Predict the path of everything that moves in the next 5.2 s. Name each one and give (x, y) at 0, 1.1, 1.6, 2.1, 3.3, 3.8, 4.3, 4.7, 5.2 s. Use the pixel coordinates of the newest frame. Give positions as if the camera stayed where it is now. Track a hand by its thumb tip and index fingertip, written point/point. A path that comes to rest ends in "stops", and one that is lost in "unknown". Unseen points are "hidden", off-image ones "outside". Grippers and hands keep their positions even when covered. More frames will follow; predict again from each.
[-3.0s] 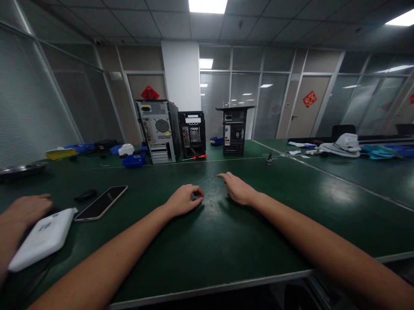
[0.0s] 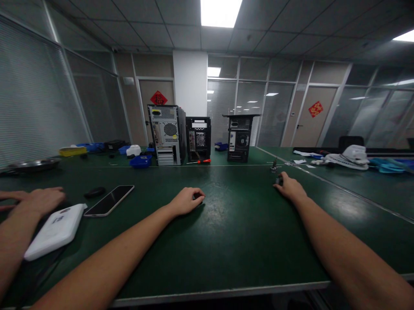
small dark metal clip: (279, 180) (211, 202) (216, 200) hidden (278, 184) (279, 183) (281, 184) (281, 184) (277, 183)
left hand: (206, 197)/(207, 198) (211, 205)/(210, 205) (211, 204)/(214, 203) (210, 198)/(213, 199) (204, 196)/(206, 195) stops
right hand: (275, 185)/(279, 177) (218, 205)/(209, 198) (219, 203)/(215, 197) (229, 186)/(228, 185) (282, 175)/(282, 174) stops

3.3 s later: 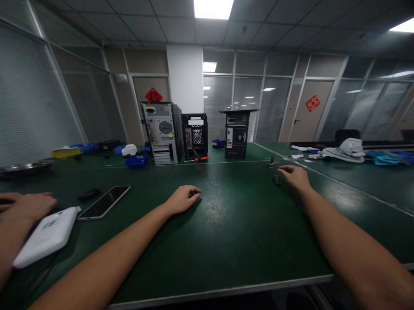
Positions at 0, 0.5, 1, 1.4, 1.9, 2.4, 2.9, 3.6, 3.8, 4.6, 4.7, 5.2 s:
small dark metal clip: (276, 180) (277, 179) (278, 180) (279, 180) (275, 179) (275, 178) (275, 178) (273, 178) (274, 178) (243, 187) (238, 189) (210, 197)
left hand: (201, 195)/(203, 193) (200, 196)/(203, 194) (201, 195)/(203, 194) (201, 195)/(203, 194) (201, 196)/(203, 195) (201, 196)/(203, 195) (202, 196)/(204, 195) (202, 196)/(203, 195) (202, 196)/(204, 196) (202, 196)/(204, 197) (204, 197)/(205, 197) (212, 198)/(208, 208)
right hand: (280, 171)/(280, 170) (280, 174)/(278, 171) (277, 174)/(277, 173) (279, 173)/(279, 171) (278, 173)/(278, 171) (274, 174)/(275, 174) (272, 174)/(275, 174) (273, 176)/(275, 176) (273, 176)/(276, 177) (271, 172)/(268, 174) (264, 168)/(259, 171) (208, 204)/(202, 194)

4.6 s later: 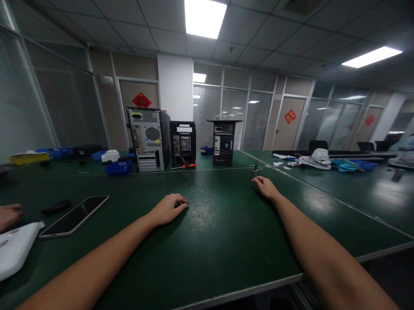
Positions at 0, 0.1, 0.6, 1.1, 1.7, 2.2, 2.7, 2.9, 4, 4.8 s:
small dark metal clip: (229, 195) (224, 196) (196, 205) (196, 207) (196, 207) hidden hidden hidden hidden hidden
left hand: (188, 205)/(190, 205) (190, 205)/(191, 206) (198, 206)/(194, 217) (196, 209)/(194, 212) (195, 204)/(196, 210) (198, 205)/(197, 213) (198, 209)/(194, 217) stops
right hand: (254, 179)/(252, 181) (248, 176)/(244, 178) (194, 213)/(188, 202) (195, 215)/(192, 204) (195, 212)/(196, 203) (194, 208)/(199, 206) (193, 211)/(197, 206) (194, 210)/(197, 205) (193, 213)/(194, 205) (193, 212)/(194, 207)

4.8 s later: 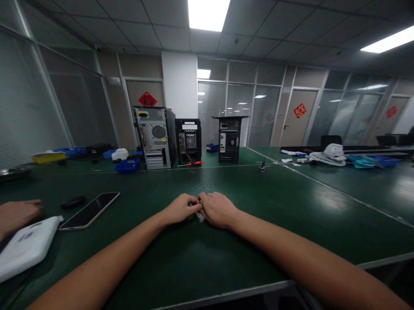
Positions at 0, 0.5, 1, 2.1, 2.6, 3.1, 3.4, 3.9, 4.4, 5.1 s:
small dark metal clip: hidden (203, 207) hidden (266, 182) (268, 183) (265, 181) stops
left hand: (204, 207)/(202, 213) (203, 209)/(198, 212) (200, 199)/(194, 206) (194, 199)/(190, 202) stops
right hand: (199, 209)/(200, 204) (201, 212)/(201, 206) (221, 184)/(221, 185) (267, 174)/(267, 174) (267, 177)/(267, 177) (266, 176)/(265, 176) stops

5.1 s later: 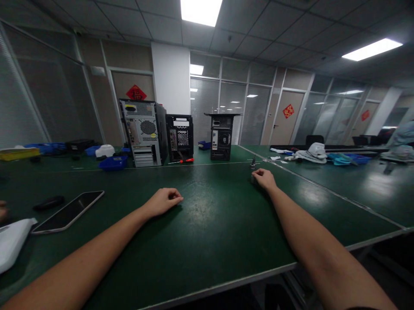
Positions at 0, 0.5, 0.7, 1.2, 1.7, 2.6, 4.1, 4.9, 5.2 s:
small dark metal clip: (253, 177) (253, 177) (254, 177) (254, 176) (253, 175) (257, 175) (198, 202) (201, 187) (203, 191)
left hand: (185, 199)/(181, 201) (185, 199)/(181, 202) (185, 200)/(181, 202) (185, 200)/(181, 203) (185, 201)/(181, 204) (184, 202)/(181, 204) (194, 198)/(189, 205) (185, 191)/(185, 196) (189, 198)/(190, 197)
right hand: (254, 174)/(254, 175) (253, 175)/(253, 176) (252, 175)/(252, 175) (249, 179)/(253, 175) (249, 179)/(251, 174) (255, 177)/(257, 171) (196, 209)/(188, 198) (202, 193)/(193, 178) (206, 198)/(196, 189)

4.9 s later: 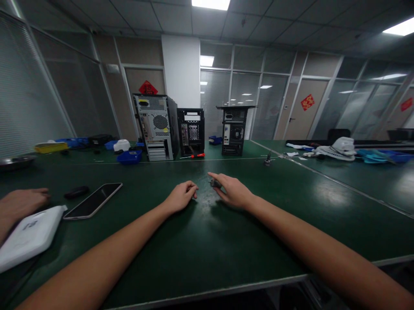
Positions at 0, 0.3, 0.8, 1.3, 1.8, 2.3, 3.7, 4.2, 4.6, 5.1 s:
small dark metal clip: (215, 183) (217, 187) hidden hidden hidden hidden (271, 177) (273, 177) (273, 178) (270, 176)
left hand: (199, 187)/(198, 191) (203, 194)/(203, 193) (208, 195)/(209, 202) (198, 189)/(201, 188) (199, 191)/(202, 186) (199, 193)/(202, 191) (200, 195)/(202, 195) stops
right hand: (216, 190)/(208, 173) (220, 194)/(210, 185) (210, 197)/(207, 195) (249, 170)/(250, 171) (261, 172)/(263, 175) (263, 171)/(264, 173) (271, 172)/(271, 172) (273, 173)/(276, 174) (274, 174)/(274, 174) (268, 180)/(266, 172)

